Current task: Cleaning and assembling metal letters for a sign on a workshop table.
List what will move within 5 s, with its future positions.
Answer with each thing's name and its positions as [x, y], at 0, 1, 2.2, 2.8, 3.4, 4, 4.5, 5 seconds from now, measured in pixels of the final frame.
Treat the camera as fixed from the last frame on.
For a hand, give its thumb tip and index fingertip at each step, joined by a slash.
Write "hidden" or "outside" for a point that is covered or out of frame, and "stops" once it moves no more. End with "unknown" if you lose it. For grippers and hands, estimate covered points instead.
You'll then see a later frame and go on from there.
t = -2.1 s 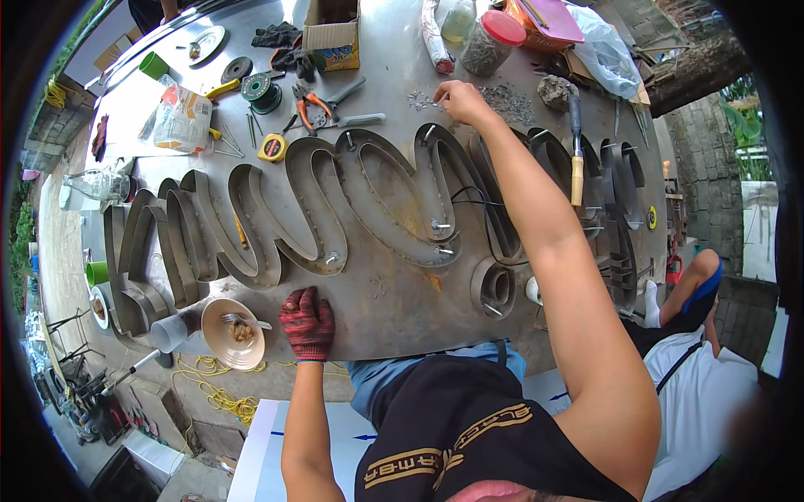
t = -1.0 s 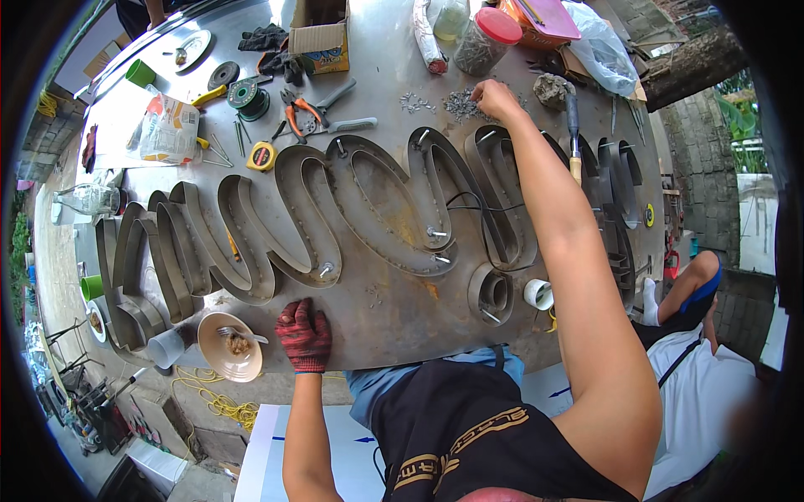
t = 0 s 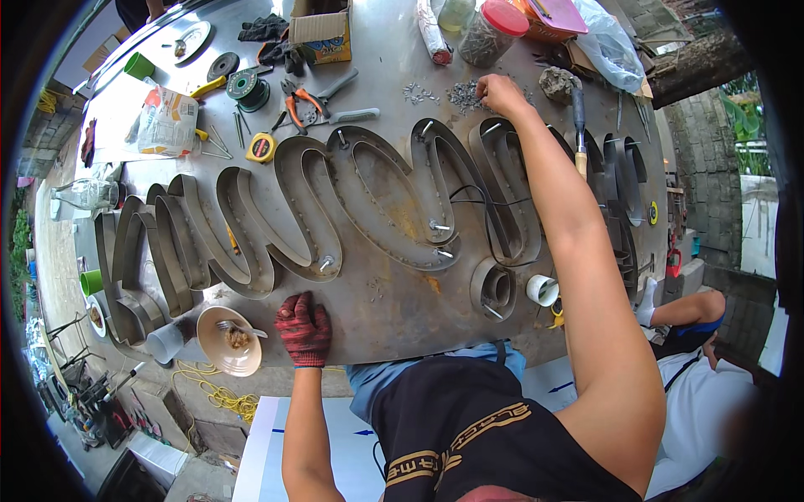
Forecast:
right hand: [486, 100]/[481, 94] [478, 101]/[478, 96] [481, 82]/[482, 77] [370, 172]/[362, 167] [334, 247]/[331, 248] [343, 245]/[331, 250] [344, 246]/[329, 246] [339, 295]/[340, 266]

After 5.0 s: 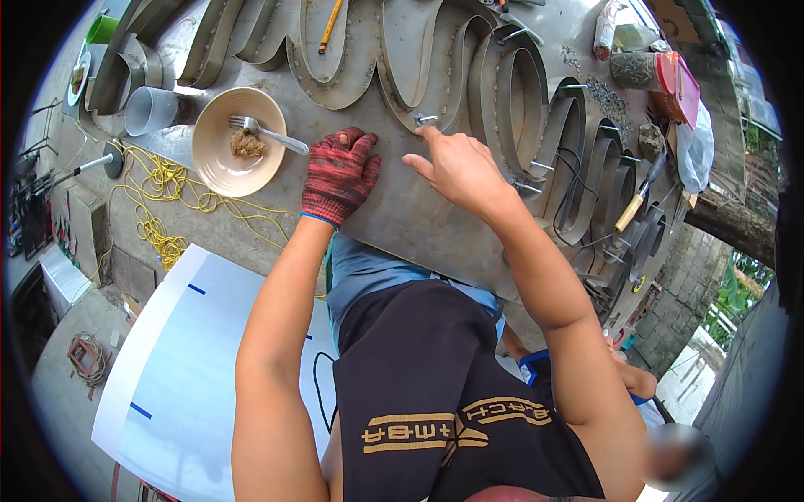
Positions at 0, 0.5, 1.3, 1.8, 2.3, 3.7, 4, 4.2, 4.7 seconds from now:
right hand: [414, 158]/[428, 132] [407, 156]/[427, 133] [398, 151]/[422, 130] [405, 151]/[426, 130] [451, 203]/[461, 181] outside unknown

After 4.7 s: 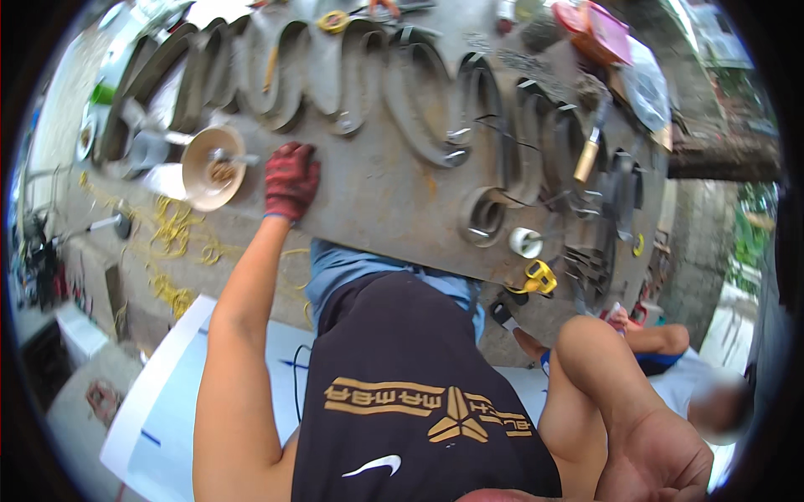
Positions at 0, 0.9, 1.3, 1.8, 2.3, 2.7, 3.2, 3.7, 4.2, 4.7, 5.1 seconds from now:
soldering iron with wooden handle: [594, 133] [594, 133] [594, 133] [594, 133] [594, 133] [596, 137] [595, 28] [367, 29] [318, 83] [316, 95] [319, 99]

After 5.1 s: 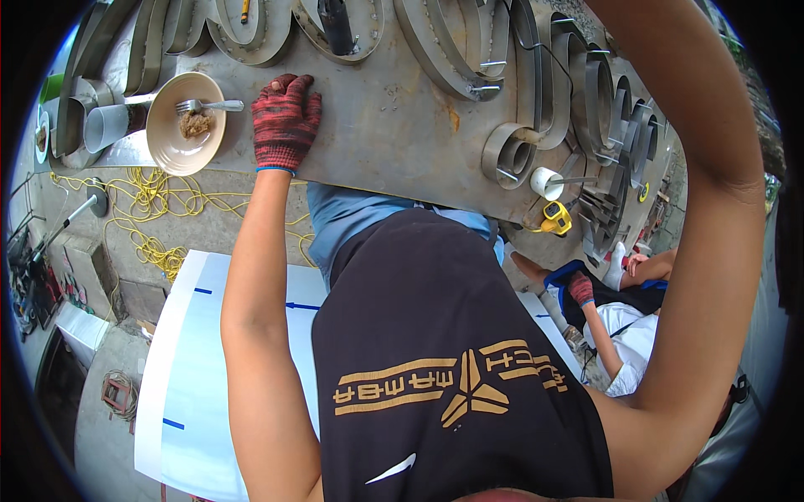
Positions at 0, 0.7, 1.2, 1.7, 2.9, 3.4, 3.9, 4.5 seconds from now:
soldering iron with wooden handle: [334, 20] [364, 53] hidden hidden hidden hidden [324, 6] hidden
right hand: outside outside [510, 19]/[464, 2] [514, 25]/[468, 8] [525, 23]/[479, 6] unknown

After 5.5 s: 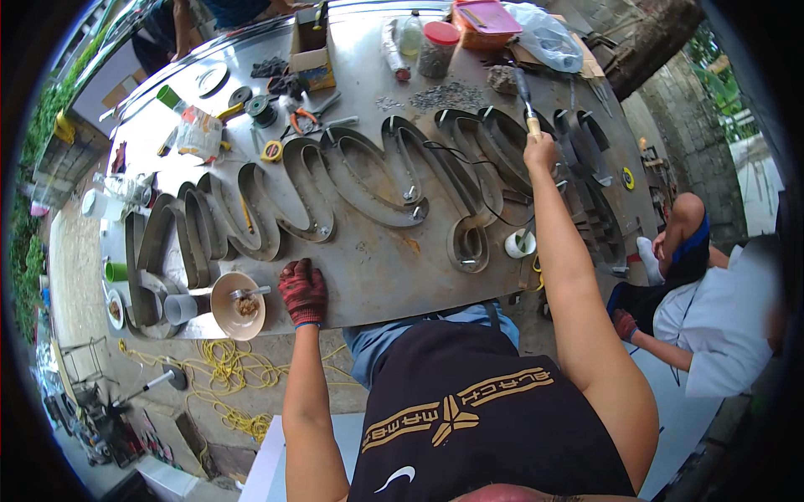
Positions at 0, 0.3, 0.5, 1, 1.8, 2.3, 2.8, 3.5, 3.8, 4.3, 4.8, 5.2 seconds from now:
soldering iron with wooden handle: [528, 105] [521, 106] [519, 110] [533, 127] [563, 168] [566, 172] [571, 115] [476, 135] [378, 171] [334, 195] [337, 180] [326, 179]
thin metal strip applicator: [525, 230] [525, 230] [525, 230] [525, 230] [516, 206] [509, 210] stops
left hand: [315, 271]/[306, 261] [314, 274]/[305, 266] [312, 274]/[307, 267] [317, 271]/[309, 259] [515, 255]/[522, 239] [506, 261]/[515, 249] [370, 331]/[365, 320] [359, 317]/[339, 294] [364, 261]/[353, 232] [366, 230]/[364, 227] [362, 222]/[366, 228] [351, 215]/[342, 223]
right hand: [531, 134]/[538, 134] [520, 125]/[530, 135] [515, 129]/[527, 132] [534, 124]/[531, 133] [567, 135]/[558, 139] [576, 139]/[562, 143] [569, 149]/[557, 144] [465, 211]/[460, 194] [394, 253]/[397, 228] [493, 271]/[492, 252] [526, 239]/[522, 226] [520, 210]/[517, 200]

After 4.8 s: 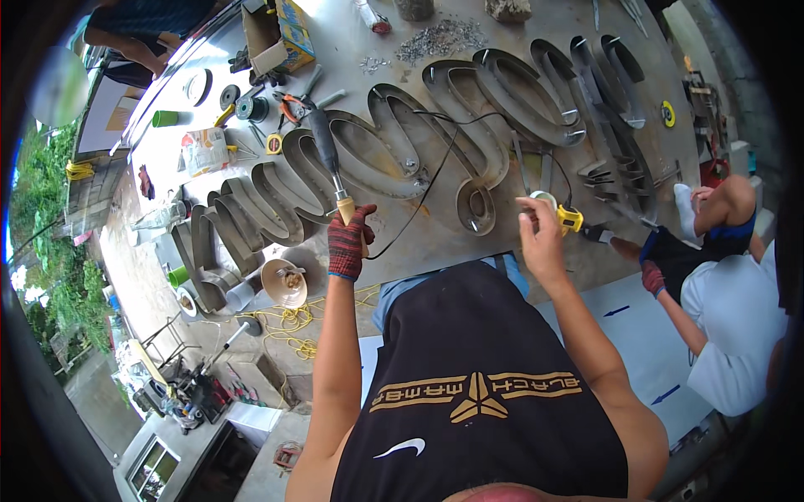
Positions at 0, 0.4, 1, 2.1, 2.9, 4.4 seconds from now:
soldering iron with wooden handle: [334, 173] [328, 166] [331, 164] [314, 163] [100, 74] hidden
yellow power socket block: [569, 220] [569, 220] [569, 220] [562, 220] [588, 217] [638, 235]
left hand: [364, 209]/[371, 209] [358, 196]/[353, 202] [358, 195]/[357, 196] [341, 192]/[344, 191] [155, 102]/[197, 70] unknown
right hand: [524, 216]/[521, 202] [512, 196]/[508, 183] [621, 228]/[623, 223] [580, 239]/[589, 229] [608, 241]/[612, 237] [644, 264]/[648, 266]

